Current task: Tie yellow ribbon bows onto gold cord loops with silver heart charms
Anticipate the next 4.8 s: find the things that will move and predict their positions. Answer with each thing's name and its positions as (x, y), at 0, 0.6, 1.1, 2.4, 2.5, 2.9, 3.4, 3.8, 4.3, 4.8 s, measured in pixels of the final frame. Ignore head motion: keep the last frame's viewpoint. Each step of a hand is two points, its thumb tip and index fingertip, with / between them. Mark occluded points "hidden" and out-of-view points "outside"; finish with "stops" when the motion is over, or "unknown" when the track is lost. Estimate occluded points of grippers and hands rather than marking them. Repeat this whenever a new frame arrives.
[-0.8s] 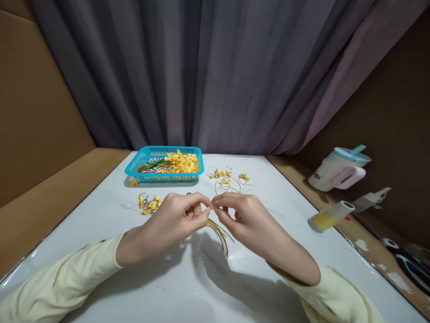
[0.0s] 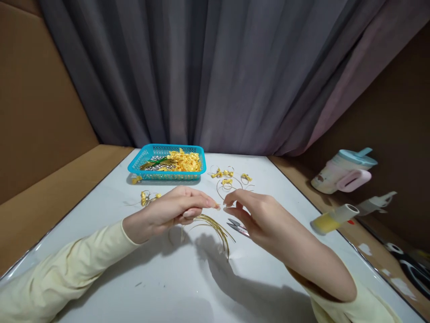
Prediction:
thin pale thread: (220, 208) (218, 207) hidden (211, 208) (211, 208) (213, 211) (211, 209) (208, 210) (204, 210) hidden
left hand: (217, 201)/(215, 213) (216, 204)/(219, 212) (216, 197)/(219, 193) (208, 188)/(210, 182) (207, 187)/(210, 181) (204, 190)/(205, 176) (202, 187)/(203, 177) (201, 185)/(201, 176) (195, 185)/(196, 172) (196, 183)/(197, 173)
right hand: (232, 209)/(224, 210) (241, 217)/(223, 216) (212, 226)/(207, 204) (216, 223)/(222, 232) (217, 226)/(223, 233) (223, 231)/(233, 235) (220, 226)/(224, 240) (220, 228)/(215, 242) (223, 228)/(215, 243) (220, 195)/(212, 205)

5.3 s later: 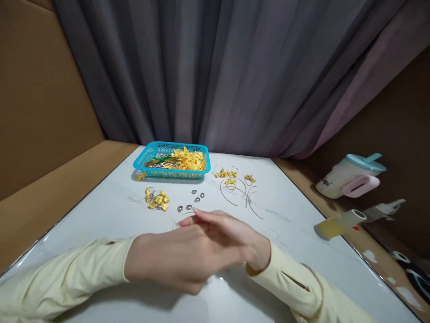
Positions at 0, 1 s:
left hand: (211, 263)/(229, 271) (222, 273)/(230, 278)
right hand: (193, 207)/(188, 225) (203, 213)/(221, 247)

